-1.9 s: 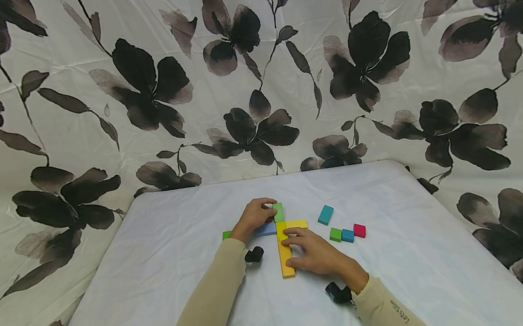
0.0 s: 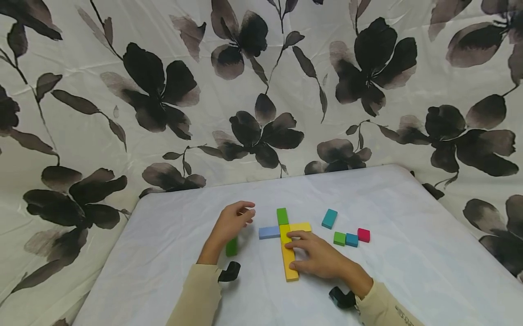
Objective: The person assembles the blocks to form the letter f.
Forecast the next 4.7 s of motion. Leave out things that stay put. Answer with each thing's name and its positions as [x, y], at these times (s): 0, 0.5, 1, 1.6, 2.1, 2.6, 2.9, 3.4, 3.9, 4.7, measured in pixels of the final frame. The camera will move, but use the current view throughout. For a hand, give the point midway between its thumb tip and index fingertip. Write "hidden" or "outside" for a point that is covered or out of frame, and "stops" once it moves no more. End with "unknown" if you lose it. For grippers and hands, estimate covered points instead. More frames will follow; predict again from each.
green rectangular block: [232, 246] [232, 246] [232, 246] [232, 246] [232, 244] [233, 244] [233, 244] [233, 238] [234, 236] [234, 234]
left hand: [248, 206] [238, 212] [221, 219] [224, 231] [228, 236] [229, 238] [229, 238] [229, 233] [228, 229] [228, 226]

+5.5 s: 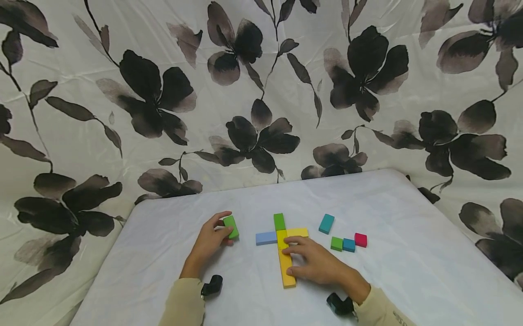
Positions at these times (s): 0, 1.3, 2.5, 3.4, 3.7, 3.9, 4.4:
green rectangular block: [231, 227] [259, 217] [267, 205] [273, 201] [276, 203] stops
left hand: [226, 219] [253, 210] [259, 198] [264, 195] [268, 197] stops

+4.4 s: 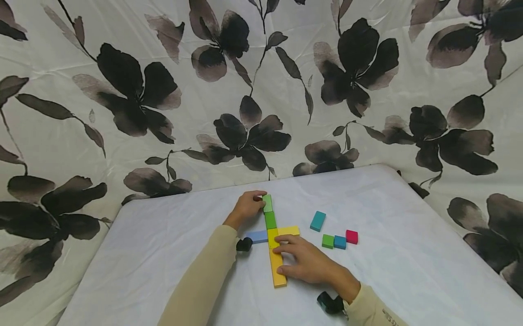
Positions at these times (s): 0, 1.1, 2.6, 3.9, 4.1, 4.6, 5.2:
left hand: [258, 197] [258, 200] [254, 224] [271, 260] stops

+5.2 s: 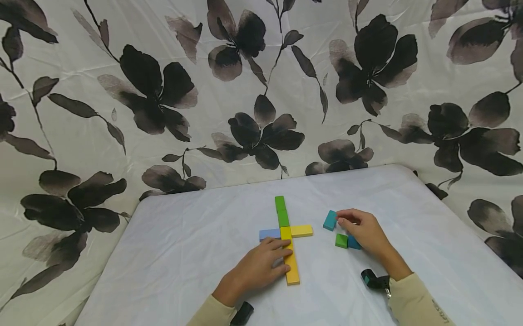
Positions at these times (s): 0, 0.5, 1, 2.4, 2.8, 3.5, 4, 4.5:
teal rectangular block: [330, 220] [330, 220] [330, 220] [328, 219] [322, 217] [313, 204] [304, 197] [299, 193]
right hand: [328, 216] [332, 212] [330, 212] [324, 215] [316, 210] [307, 197] [298, 191] [293, 188]

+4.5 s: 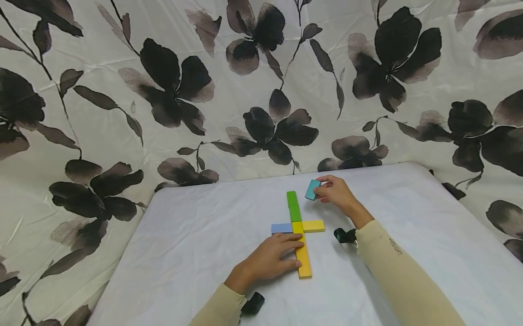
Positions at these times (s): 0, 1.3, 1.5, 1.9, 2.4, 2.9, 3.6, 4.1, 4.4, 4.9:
teal rectangular block: [313, 189] [304, 184] [303, 184] [300, 182] [298, 183] stops
right hand: [306, 184] [300, 180] [300, 179] [297, 178] [296, 179] [296, 180] [297, 184] [301, 182] [310, 181] [316, 192]

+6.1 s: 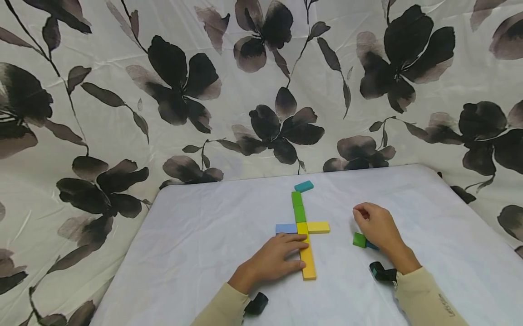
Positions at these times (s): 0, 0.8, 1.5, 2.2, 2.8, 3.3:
red cube: [385, 237] [385, 237] [385, 236] [389, 226] [388, 220] [389, 219]
right hand: [345, 209] [368, 224] [371, 234] [376, 225] [373, 213] [375, 211]

